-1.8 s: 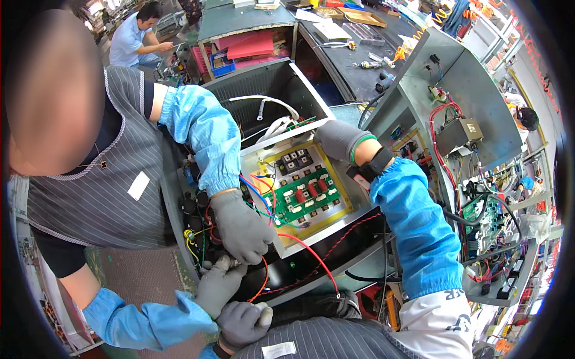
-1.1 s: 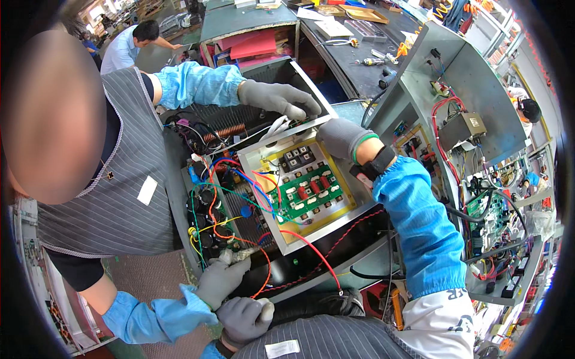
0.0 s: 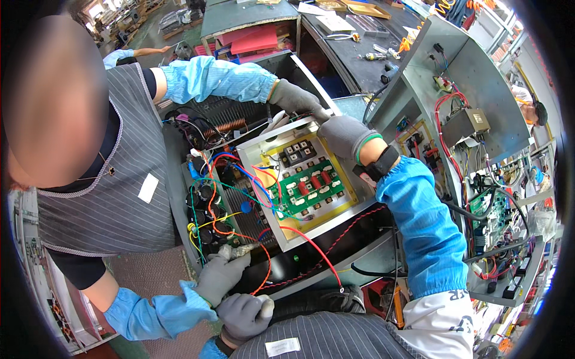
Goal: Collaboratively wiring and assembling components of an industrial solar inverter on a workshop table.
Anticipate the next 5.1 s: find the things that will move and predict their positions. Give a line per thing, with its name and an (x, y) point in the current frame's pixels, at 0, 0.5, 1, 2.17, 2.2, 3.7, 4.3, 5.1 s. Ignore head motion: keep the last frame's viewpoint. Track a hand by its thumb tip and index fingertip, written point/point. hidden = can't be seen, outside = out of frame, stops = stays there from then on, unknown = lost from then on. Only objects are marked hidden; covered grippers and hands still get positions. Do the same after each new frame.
left hand: (272, 300)/(263, 304) (270, 300)/(262, 303) (273, 301)/(265, 302) (276, 298)/(267, 300) (276, 298)/(267, 300) (275, 287)/(268, 292) (277, 287)/(269, 292) (279, 292)/(270, 295)
right hand: (332, 139)/(330, 140) (335, 139)/(332, 138) (350, 147)/(342, 145) (340, 155)/(341, 155) (341, 155)/(341, 155) (364, 205)/(368, 193) (364, 205)/(368, 193) (364, 211)/(366, 197)

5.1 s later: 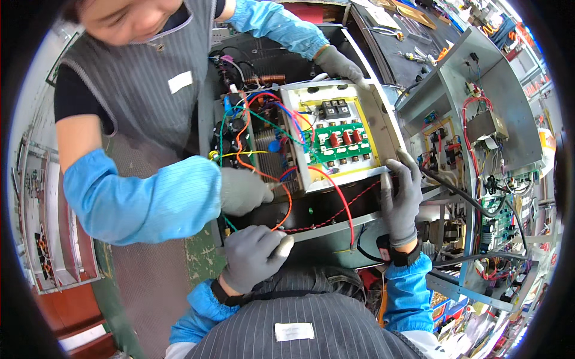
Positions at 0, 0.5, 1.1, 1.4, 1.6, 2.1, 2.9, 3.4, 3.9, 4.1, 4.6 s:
left hand: (287, 240)/(277, 241) (273, 250)/(266, 250) (270, 254)/(263, 255) (275, 250)/(266, 253) (275, 252)/(268, 252) (281, 253)/(272, 254) (258, 231)/(257, 234) (264, 206)/(256, 212) (268, 234)/(265, 231) (283, 235)/(282, 234) (296, 232)/(290, 232)
right hand: (389, 175)/(392, 162) (390, 185)/(391, 169) (389, 187)/(392, 173) (395, 186)/(394, 172) (395, 189)/(395, 175) (405, 195)/(408, 184) (407, 188)/(420, 174) (403, 199)/(408, 180) (412, 187)/(422, 174) (410, 167)/(413, 157) (387, 176)/(389, 163)

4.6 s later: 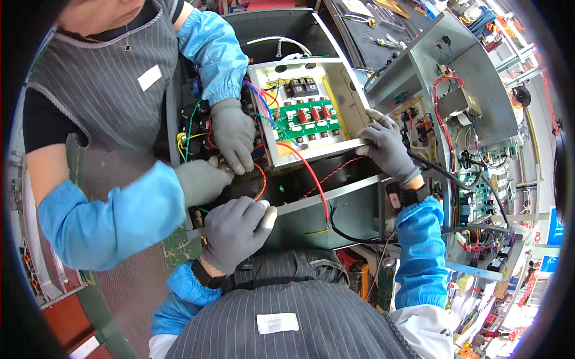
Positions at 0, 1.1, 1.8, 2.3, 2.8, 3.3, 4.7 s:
left hand: (268, 211)/(262, 211) (263, 208)/(254, 213) (334, 211)/(325, 196) (345, 189)/(330, 135) (343, 194)/(322, 157) (352, 190)/(322, 150) (357, 181)/(329, 147)
right hand: (358, 152)/(359, 139) (359, 141)/(362, 132) (362, 142)/(365, 130) (363, 144)/(366, 132) (364, 147)/(365, 135) (364, 147)/(366, 134) (369, 146)/(371, 132)

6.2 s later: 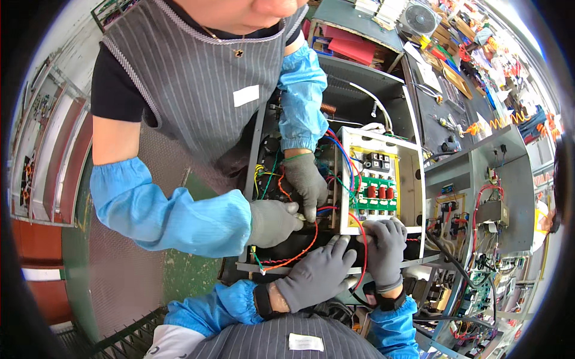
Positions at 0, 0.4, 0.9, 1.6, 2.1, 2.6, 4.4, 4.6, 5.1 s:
left hand: (349, 279)/(351, 250) (350, 279)/(351, 250) (360, 274)/(351, 253) (357, 275)/(351, 254) (351, 271)/(348, 250) (350, 269)/(347, 251) (324, 334)/(326, 322) (324, 324)/(325, 313) (316, 274)/(314, 270)
right hand: (366, 234)/(368, 224) (365, 234)/(368, 223) (342, 148)/(348, 134) (382, 222)/(387, 206) (366, 231)/(373, 224) (370, 228)/(372, 220) (365, 222)/(369, 217) stops

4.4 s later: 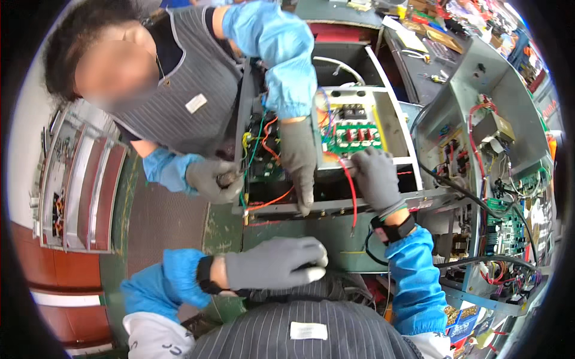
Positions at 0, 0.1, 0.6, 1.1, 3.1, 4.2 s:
left hand: (319, 276)/(321, 264) (320, 267)/(321, 256) (305, 213)/(301, 209) (296, 185)/(291, 182) (307, 175)/(299, 169) (309, 165)/(308, 173)

